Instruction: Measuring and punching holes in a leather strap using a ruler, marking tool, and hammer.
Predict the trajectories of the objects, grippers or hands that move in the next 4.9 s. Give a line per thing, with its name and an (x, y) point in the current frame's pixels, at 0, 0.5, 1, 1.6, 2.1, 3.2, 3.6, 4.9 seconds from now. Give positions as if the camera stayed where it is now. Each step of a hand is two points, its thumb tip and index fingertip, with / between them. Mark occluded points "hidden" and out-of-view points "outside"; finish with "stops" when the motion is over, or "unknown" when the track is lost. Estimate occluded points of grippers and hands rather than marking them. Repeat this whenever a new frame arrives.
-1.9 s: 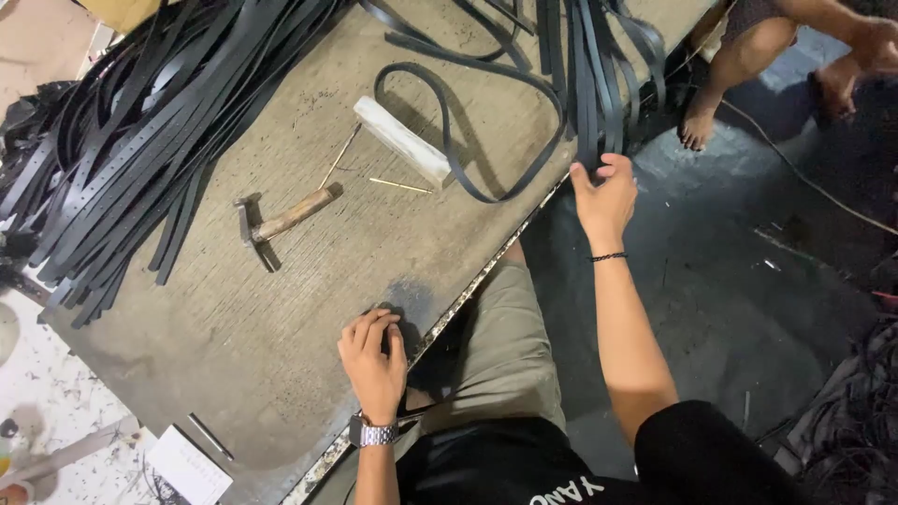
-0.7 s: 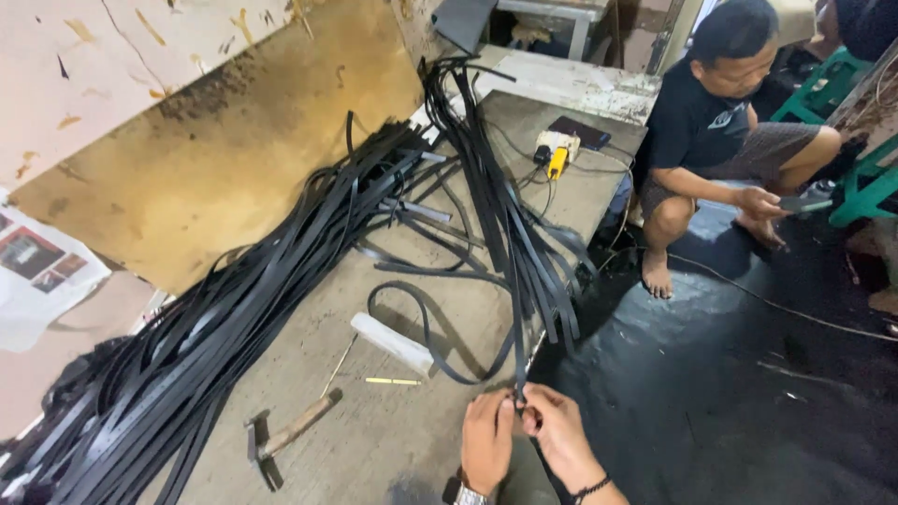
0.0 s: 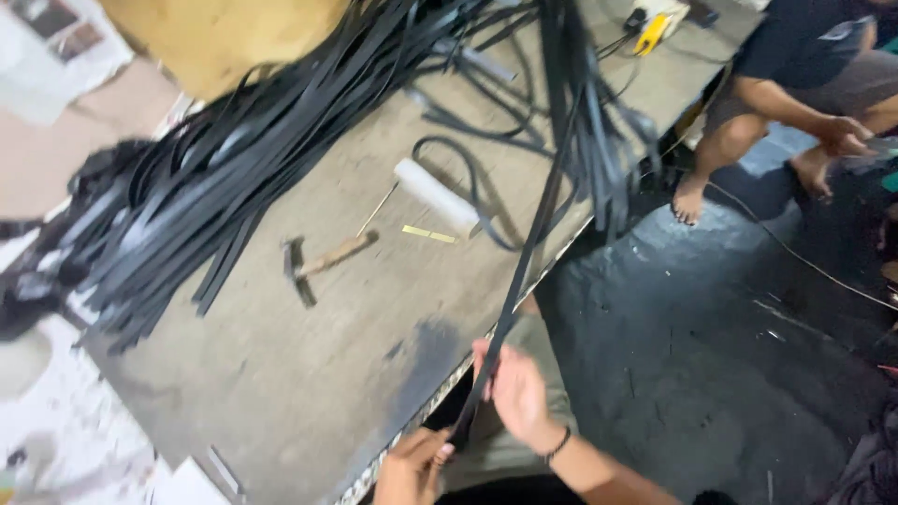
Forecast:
plain black leather strap: (539, 224) (518, 291) (494, 299) (501, 315) (507, 301) (464, 332) (469, 324) (459, 326)
black leather strap with punched holes: (514, 248) (514, 248) (514, 248) (506, 239) (466, 265) (465, 323) (471, 317) (463, 321)
left hand: (448, 449)/(455, 435) outside (346, 476)/(342, 464) (358, 451)/(358, 446) (367, 445)/(366, 440) (331, 457)/(322, 439) (352, 461)/(343, 444) (353, 435)/(348, 423)
right hand: (510, 351)/(474, 344) (515, 295)/(506, 300) (475, 318)/(475, 340) (497, 238)/(503, 221) (431, 298)/(428, 298) (476, 298)/(485, 312) (493, 288)/(495, 297) (423, 363)/(415, 364)

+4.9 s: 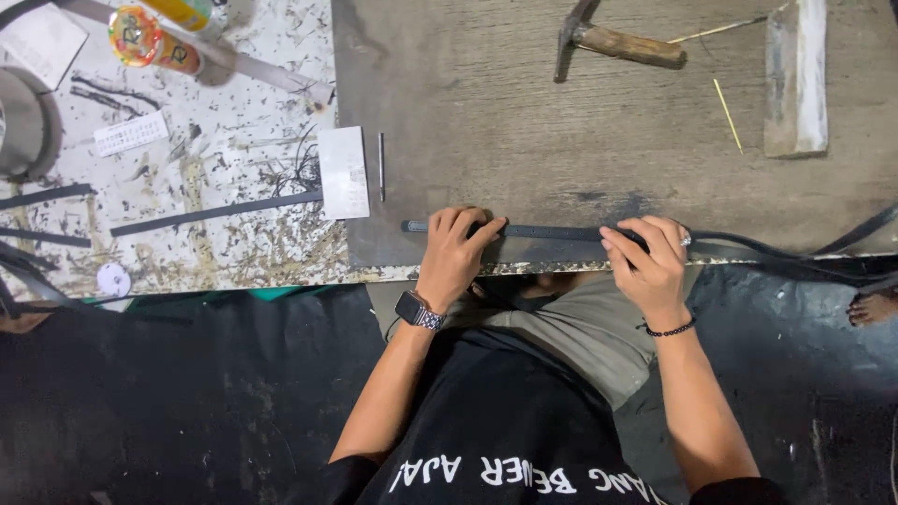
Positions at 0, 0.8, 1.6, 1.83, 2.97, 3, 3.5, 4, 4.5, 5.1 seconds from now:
plain black leather strap: (688, 237) (687, 230) (673, 229) (682, 232) (755, 232) (755, 232) (762, 237) (756, 245) (752, 229) (743, 223)
black leather strap with punched holes: (688, 234) (687, 219) (673, 226) (682, 222) (752, 228) (751, 228) (764, 232) (758, 239) (754, 225) (744, 219)
left hand: (493, 232)/(501, 220) (466, 237)/(471, 223) stops
right hand: (607, 234)/(602, 228) (599, 225)/(598, 220) (598, 230)/(596, 225) (603, 229)/(598, 223) (675, 231)/(679, 217) (675, 231)/(679, 217) (702, 232)/(682, 225) (729, 238)/(722, 233) (713, 226)/(721, 228) (710, 215)/(712, 215)

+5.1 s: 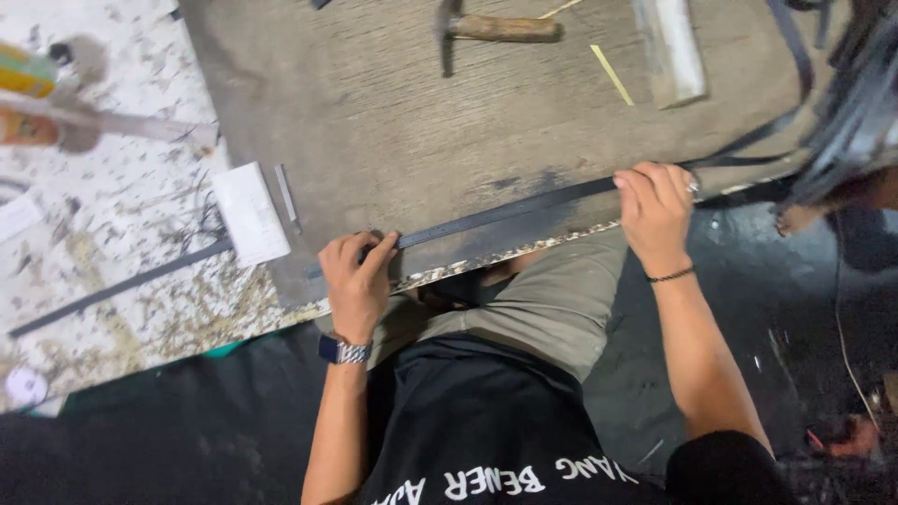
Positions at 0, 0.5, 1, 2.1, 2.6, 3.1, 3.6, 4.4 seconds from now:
plain black leather strap: (645, 177) (582, 191) (580, 191) (597, 186) (596, 189) (580, 198) (585, 195) (588, 195)
black leather strap with punched holes: (645, 173) (581, 188) (579, 189) (596, 182) (596, 186) (579, 196) (585, 192) (588, 192)
left hand: (389, 246)/(396, 236) (366, 252)/(386, 237) (371, 250)/(383, 238) (381, 244)/(388, 231) (384, 247)/(389, 235) stops
right hand: (617, 174)/(619, 174) (573, 190)/(556, 196) (573, 188)/(557, 195) (515, 213)/(511, 201) (516, 212)/(513, 206) (520, 210)/(514, 206) stops

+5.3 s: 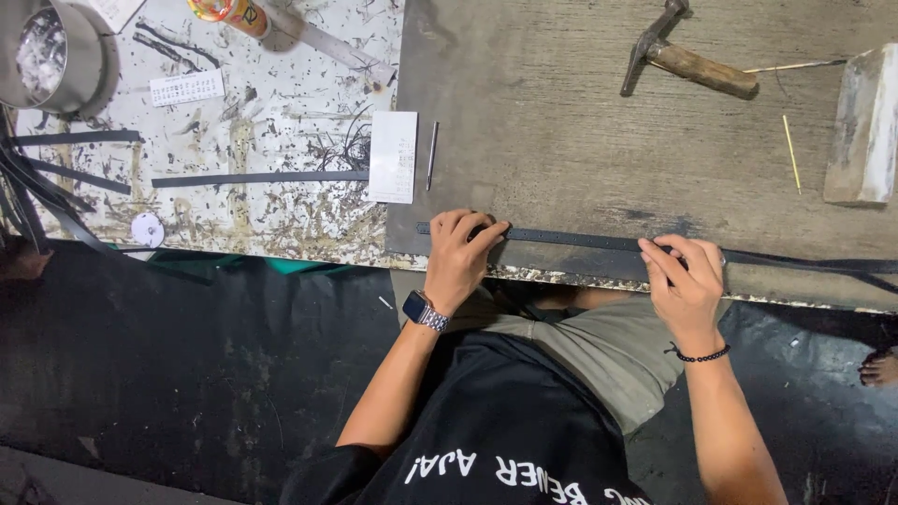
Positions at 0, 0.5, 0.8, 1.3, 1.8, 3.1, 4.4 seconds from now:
plain black leather strap: (730, 258) (731, 256) (750, 256) (749, 257) (766, 258) (759, 255) (749, 255)
black leather strap with punched holes: (730, 255) (731, 254) (751, 253) (750, 254) (767, 256) (761, 252) (750, 252)
thin yellow marking stick: (791, 153) (791, 153) (791, 153) (791, 153) (791, 153) (699, 233) (661, 249)
left hand: (492, 232)/(504, 223) (494, 235)/(504, 226) (501, 234)/(511, 225) (606, 246)/(609, 232) stops
right hand: (647, 247)/(643, 241) (647, 247)/(640, 241) (647, 244)/(641, 240) (646, 247)/(641, 241) (714, 235)/(710, 226) (670, 239)/(674, 238) (637, 245)/(632, 245)

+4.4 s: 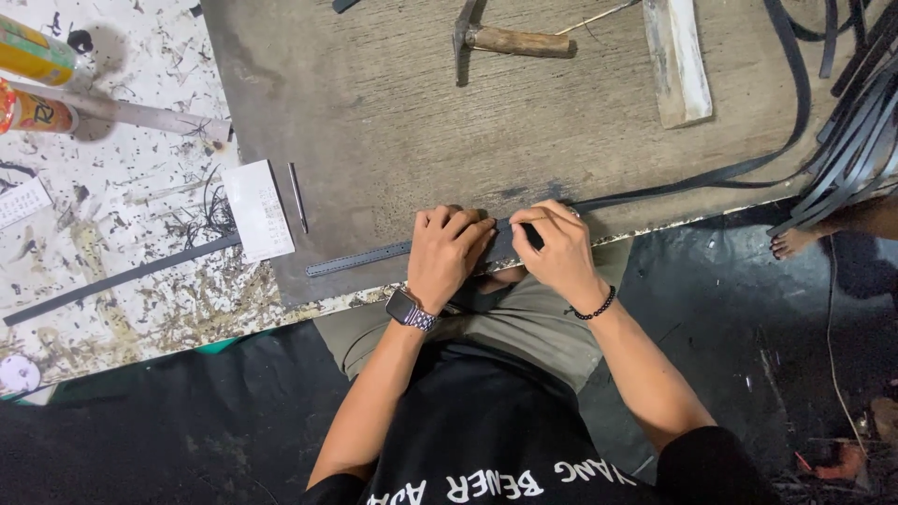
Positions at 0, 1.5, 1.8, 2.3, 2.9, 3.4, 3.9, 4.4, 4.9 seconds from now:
plain black leather strap: (610, 202) (595, 203) (596, 204) (594, 205) (579, 210) (587, 207) (587, 209) (581, 209) (573, 212)
black leather strap with punched holes: (610, 199) (595, 201) (596, 202) (594, 202) (578, 206) (586, 204) (587, 206) (581, 206) (572, 208)
thin yellow marking stick: (540, 219) (523, 221) (509, 227) (497, 230) (495, 228) (485, 231) (476, 235) stops
left hand: (492, 229)/(492, 223) (456, 237)/(456, 231) (456, 238)/(457, 230) (455, 238)/(457, 231) (443, 239)/(440, 233) (446, 242)/(445, 233) (444, 243)/(444, 234) (405, 248)/(406, 242) (408, 248)/(407, 244)
right hand: (519, 222)/(514, 224) (501, 225)/(495, 225) (486, 231)/(481, 229) (479, 234)/(472, 235) (480, 231)/(475, 231) (471, 232)/(466, 233) (460, 237)/(456, 237) stops

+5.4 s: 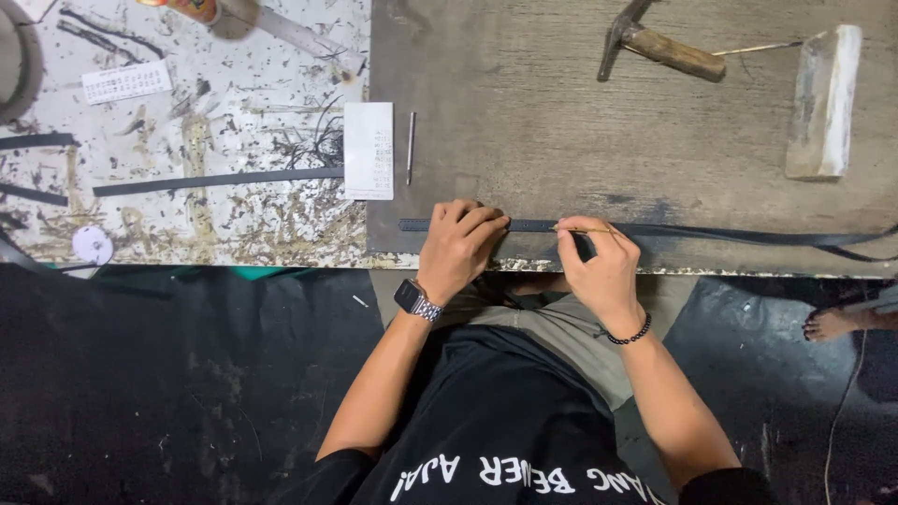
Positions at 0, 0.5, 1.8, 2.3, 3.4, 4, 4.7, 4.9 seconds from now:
plain black leather strap: (695, 236) (695, 233) (685, 234) (682, 234) (673, 235) (671, 236) (685, 239) (695, 241)
black leather strap with punched holes: (695, 231) (695, 230) (685, 230) (682, 230) (673, 230) (670, 230) (685, 232) (696, 231)
thin yellow marking stick: (584, 230) (573, 227) (545, 225) (538, 229) (517, 223) (503, 224) (576, 262) (579, 262)
left hand: (503, 226)/(506, 222) (505, 224)/(510, 218) (496, 229)/(500, 215) (472, 228)/(472, 222) (469, 227)/(470, 223) (468, 227)/(469, 223) (494, 247)/(495, 239) (503, 243)/(511, 233)
right hand: (562, 229)/(559, 229) (552, 227)/(549, 228) (524, 225)/(520, 226) (521, 227)/(515, 229) (505, 224)/(500, 228) (487, 225)/(482, 227) (560, 260)/(555, 237) (561, 257)/(564, 225)

